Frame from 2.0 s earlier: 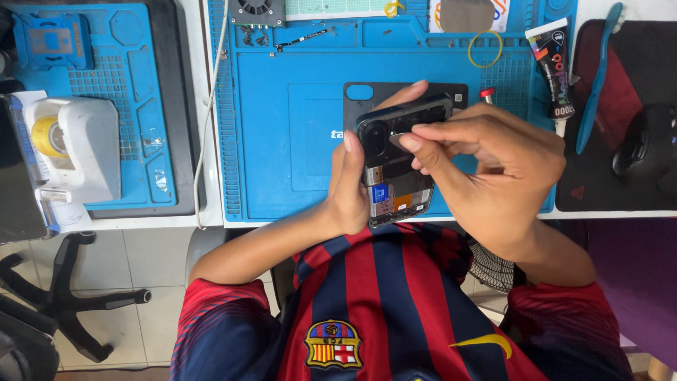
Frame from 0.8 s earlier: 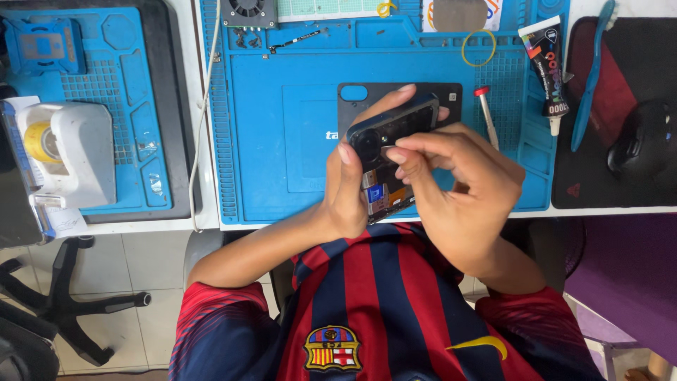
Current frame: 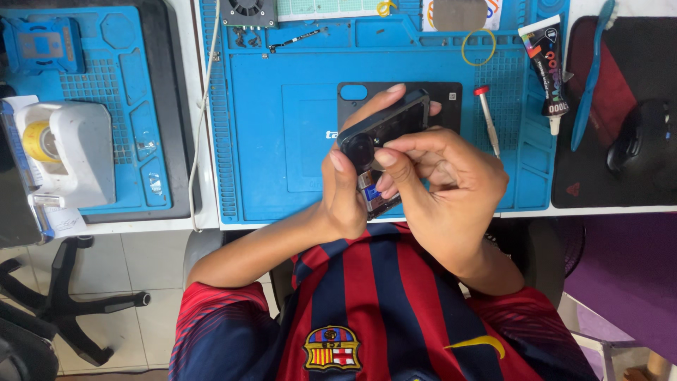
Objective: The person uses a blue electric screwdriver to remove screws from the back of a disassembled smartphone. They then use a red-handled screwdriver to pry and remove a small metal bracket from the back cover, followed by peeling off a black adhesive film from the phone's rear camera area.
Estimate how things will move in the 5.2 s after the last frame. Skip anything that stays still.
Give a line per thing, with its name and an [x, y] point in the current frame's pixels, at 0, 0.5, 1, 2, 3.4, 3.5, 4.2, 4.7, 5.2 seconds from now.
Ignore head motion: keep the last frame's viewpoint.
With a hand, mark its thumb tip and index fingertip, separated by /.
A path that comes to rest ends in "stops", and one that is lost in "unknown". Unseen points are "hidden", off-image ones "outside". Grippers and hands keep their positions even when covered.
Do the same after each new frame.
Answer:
opened black smartphone: [383, 152] [385, 154] [388, 154] [399, 165] [396, 168] [396, 168] [414, 201] [417, 214] [415, 209]
small metal pry pick: [379, 157] [382, 164] [384, 166] hidden [462, 2] [465, 1] [411, 19] hidden hidden
black camera lens cover: [360, 149] [362, 153] [364, 155] [369, 155] [442, 2] [443, 4] [385, 25] [353, 85] [333, 91]
left hand: [329, 155]/[390, 95] [334, 162]/[391, 97] [337, 159]/[394, 98] [358, 150]/[411, 104] unknown
right hand: [383, 153]/[391, 143] [387, 153]/[393, 145] [389, 155]/[396, 150] [367, 178]/[381, 136] outside/[471, 0] outside [400, 3]/[407, 7] [355, 69]/[355, 65] [345, 98]/[335, 82]

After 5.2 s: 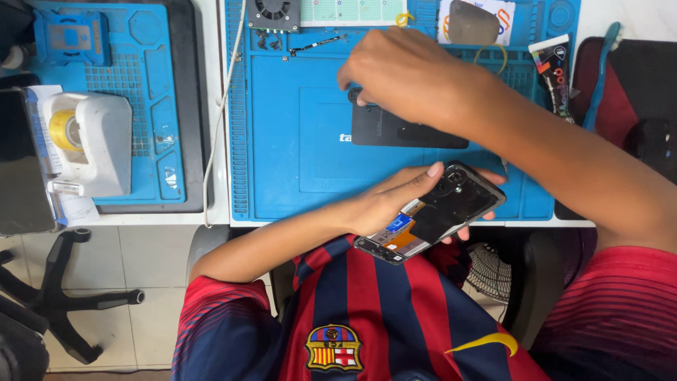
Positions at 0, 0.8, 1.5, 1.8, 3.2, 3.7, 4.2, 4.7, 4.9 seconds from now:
opened black smartphone: [432, 213] [432, 209] [431, 208] [431, 209] [423, 186] [420, 177] [415, 161] [391, 206] [382, 210]
small metal pry pick: hidden hidden hidden hidden [451, 56] [495, 103] [504, 95] [509, 77] [511, 70]
black camera lens cover: [355, 95] [369, 98] [372, 98] [372, 99] [374, 106] stops
left hand: [438, 158]/[494, 183] [432, 155]/[488, 174] [433, 156]/[487, 174] [432, 156]/[488, 172] [387, 121]/[466, 124] [374, 120]/[449, 104] [386, 165]/[376, 96] [369, 241]/[345, 136] [353, 238]/[336, 151]
right hand: [364, 103]/[355, 88] [369, 100]/[360, 87] [375, 110]/[382, 85] [375, 105]/[388, 89] [443, 54]/[444, 40] [502, 101]/[505, 87] [505, 87]/[509, 79] [501, 89]/[502, 89] [532, 38]/[525, 43]

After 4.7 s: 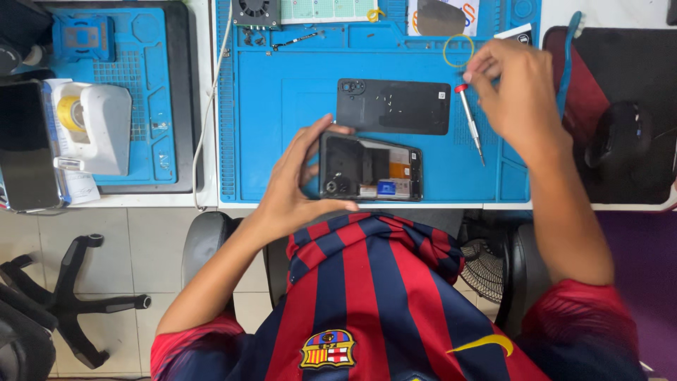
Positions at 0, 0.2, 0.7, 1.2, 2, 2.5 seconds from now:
opened black smartphone: [370, 169] [363, 176] [378, 168] [388, 166] [399, 159] [399, 159]
small metal pry pick: [470, 48] [470, 40] [472, 18] stops
red-capped precision screwdriver: [472, 124] [472, 124] [472, 124] [434, 100] [364, 148] [358, 167]
left hand: [356, 212]/[329, 114] [343, 214]/[322, 128] [355, 201]/[338, 141] [367, 202]/[350, 135] [354, 200]/[356, 143] [357, 191]/[354, 137]
right hand: [476, 72]/[477, 72] [499, 22]/[494, 27] [462, 103]/[480, 69] [434, 112]/[460, 60] [367, 154]/[370, 129] [351, 185]/[355, 163]

